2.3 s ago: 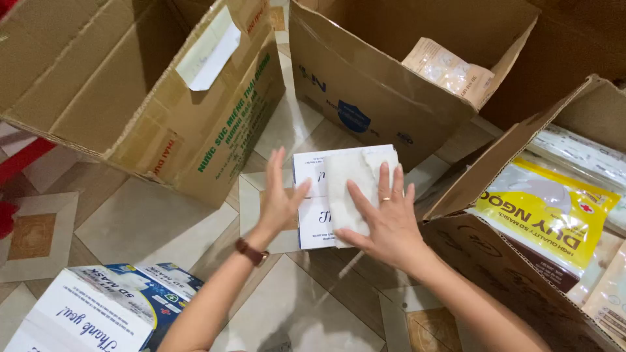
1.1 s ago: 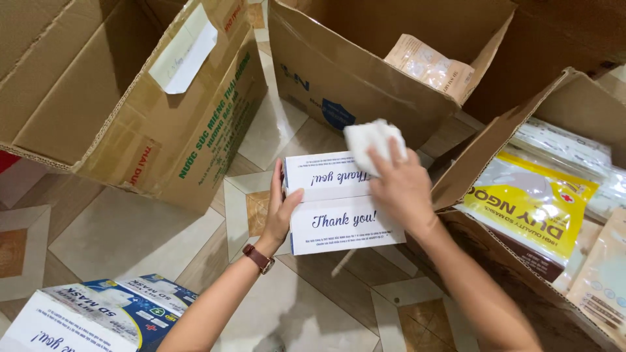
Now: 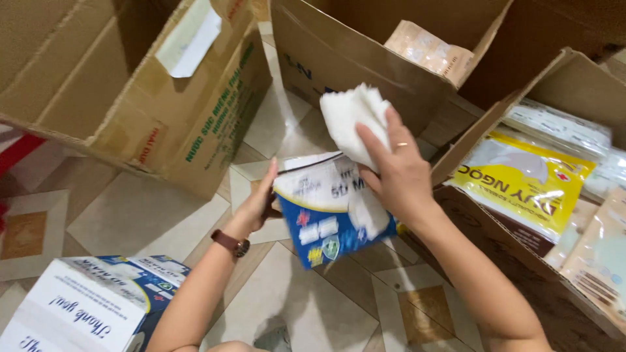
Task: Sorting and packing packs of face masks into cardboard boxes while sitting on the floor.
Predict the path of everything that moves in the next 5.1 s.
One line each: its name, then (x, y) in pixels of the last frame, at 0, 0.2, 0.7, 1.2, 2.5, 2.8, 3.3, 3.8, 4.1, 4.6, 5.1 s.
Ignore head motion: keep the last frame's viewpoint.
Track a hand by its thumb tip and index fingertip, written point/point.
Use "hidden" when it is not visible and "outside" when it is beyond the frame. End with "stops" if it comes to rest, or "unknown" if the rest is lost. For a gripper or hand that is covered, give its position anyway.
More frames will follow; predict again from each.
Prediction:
blue and white 5D mask box: (333, 208) (323, 198) (333, 196) (333, 189) (339, 181) (315, 191) (294, 184) (297, 195) (313, 190) (307, 154) (313, 165)
white wiping cloth: (356, 122) (337, 131) (352, 134) (294, 187) (300, 225) (360, 141) (349, 168) (353, 177) (386, 164) (301, 223) (354, 251)
left hand: (274, 164)/(296, 175) (288, 176)/(287, 160) (292, 176)/(288, 164) (264, 170)/(271, 146) (271, 198)/(276, 170) (259, 195)/(264, 177) (234, 180)/(259, 163) (246, 191)/(271, 183) (254, 184)/(278, 177) (244, 169)/(270, 162) (254, 177)/(273, 168)
right hand: (364, 169)/(361, 127) (355, 175)/(350, 136) (376, 185)/(374, 145) (355, 244)/(345, 193) (334, 275)/(326, 247) (366, 189)/(373, 152) (360, 211)/(354, 174) (365, 216)/(358, 192) (390, 184)/(384, 174) (327, 228)/(314, 225) (373, 265)/(354, 256)

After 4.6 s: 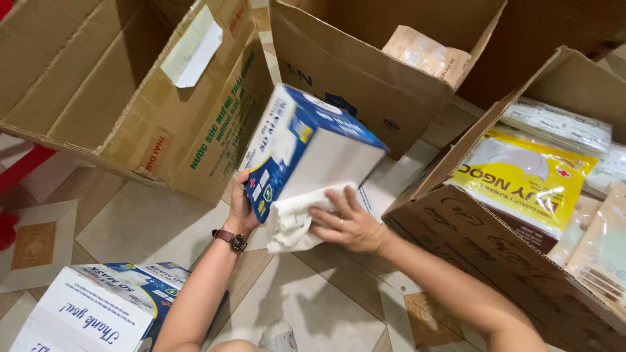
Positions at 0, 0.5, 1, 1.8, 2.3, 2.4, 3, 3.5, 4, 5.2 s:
blue and white 5D mask box: (308, 154) (315, 165) (365, 165) (339, 171) (345, 184) (344, 187) (316, 198) (309, 185) (325, 188) (330, 179)
white wiping cloth: (301, 219) (355, 248) (361, 252) (356, 268) (356, 268) (356, 268) (356, 268) (356, 268) (356, 268) (367, 268)
left hand: (247, 170)/(272, 164) (256, 178)/(276, 169) (309, 217)/(304, 189) (316, 204)/(302, 174) (301, 255)/(346, 243) (311, 249)/(350, 239) (342, 241)/(323, 223) (274, 190)/(262, 198) (296, 199)/(286, 161) (291, 143)/(287, 119)
right hand: (329, 228)/(316, 224) (376, 265)/(357, 255) (393, 232)/(404, 211) (378, 219)/(412, 172) (435, 188)/(415, 196) (425, 203)/(411, 203) (373, 230)/(340, 211) (359, 220)/(336, 203) (409, 187)/(425, 171) (384, 249)/(385, 237)

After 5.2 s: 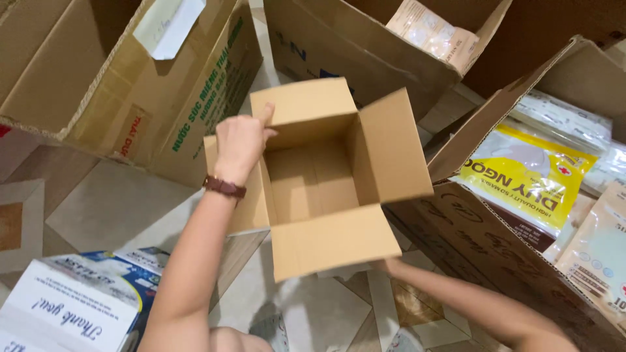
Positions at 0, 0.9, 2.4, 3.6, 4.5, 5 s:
blue and white 5D mask box: (315, 176) (305, 174) (290, 166) stops
white wiping cloth: (350, 269) hidden (486, 331) outside outside hidden
yellow Duy Ngoc mask pack: (523, 178) (523, 178) (523, 178) (523, 178) (593, 227) (409, 302)
left hand: (274, 134)/(269, 106) (347, 254)/(346, 179) (461, 318)/(521, 289) outside (586, 250)/(574, 241) (334, 347)/(378, 319)
right hand: (368, 244)/(369, 231) (348, 275)/(336, 252) (427, 278)/(392, 281) outside/(515, 339) outside outside

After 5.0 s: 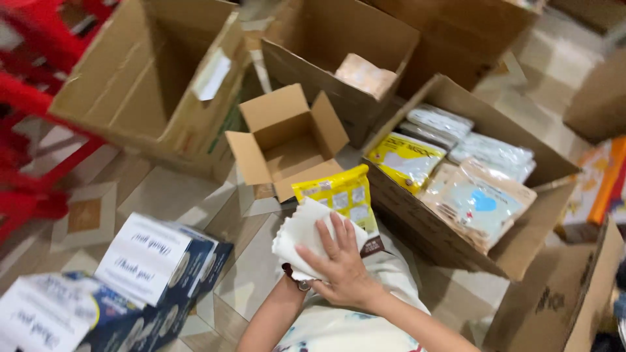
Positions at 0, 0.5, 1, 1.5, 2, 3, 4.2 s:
white wiping cloth: (313, 240) (316, 205) (325, 189) (349, 252) (359, 233) (330, 200) (349, 228)
yellow Duy Ngoc mask pack: (340, 203) (310, 248) (350, 227) (343, 209) (310, 199) (310, 213) (288, 166)
left hand: (302, 219)/(322, 206) (293, 230)/(319, 212) (358, 247)/(352, 210) (326, 221)/(311, 188) (289, 207)/(302, 196) (305, 226)/(318, 209) (285, 152)/(287, 150)
right hand: (309, 277)/(299, 245) (305, 233)/(313, 196) (365, 217)/(347, 195) (364, 224)/(355, 209) (362, 220)/(352, 212) (338, 231)/(329, 195) (361, 226)/(358, 220)

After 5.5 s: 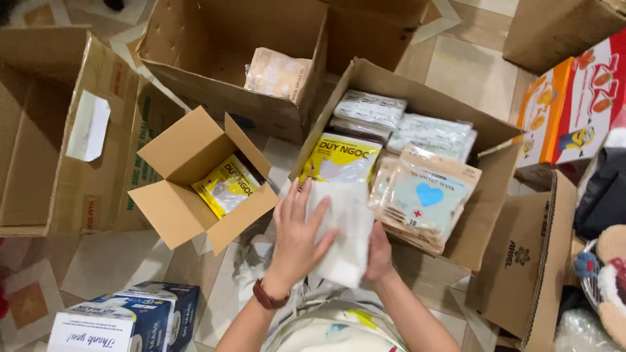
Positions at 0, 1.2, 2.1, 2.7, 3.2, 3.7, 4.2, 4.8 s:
white wiping cloth: (342, 233) (345, 251) (417, 201) (252, 264) (211, 264) (233, 289) (304, 260) (239, 279)
yellow Duy Ngoc mask pack: (340, 163) (340, 163) (336, 151) (280, 201) (240, 290) (214, 278) (252, 252) (204, 269)
left hand: (335, 229)/(328, 199) (357, 222)/(353, 207) (345, 159)/(343, 148) (253, 213)/(276, 198) (216, 273)/(233, 236) (189, 266)/(197, 225) (214, 261)/(226, 233) (191, 301)/(217, 251)
right hand: (379, 223)/(345, 214) (359, 241)/(349, 227) (428, 209)/(428, 194) (258, 298)/(237, 275) (210, 303)/(193, 264) (237, 337)/(225, 286) (288, 272)/(283, 236) (245, 302)/(222, 283)

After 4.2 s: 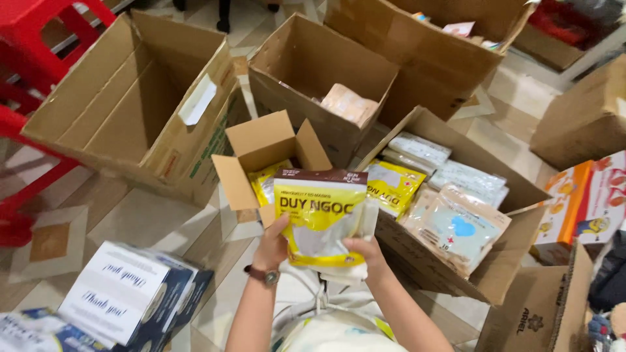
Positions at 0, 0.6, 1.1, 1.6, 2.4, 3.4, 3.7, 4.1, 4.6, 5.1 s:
white wiping cloth: (360, 240) (321, 224) (272, 220) (318, 230) (347, 215) (358, 216) (357, 217) stops
yellow Duy Ngoc mask pack: (319, 219) (297, 207) (310, 194) (289, 203) (268, 154) (288, 162) (287, 166) (283, 165) (284, 169) (289, 176)
left hand: (289, 215)/(300, 199) (281, 227)/(307, 199) (290, 227)/(299, 202) (273, 206)/(284, 188) (261, 167)/(262, 162) (308, 173)/(315, 167) (305, 198)/(300, 199) (292, 188)/(292, 187) (299, 183)/(293, 162) (283, 196)/(298, 171)
right hand: (346, 244)/(344, 217) (313, 250)/(313, 218) (275, 248)/(255, 223) (317, 253)/(317, 220) (357, 214)/(351, 209) (366, 215)/(361, 213) (365, 214)/(359, 211) (365, 215)/(359, 213) stops

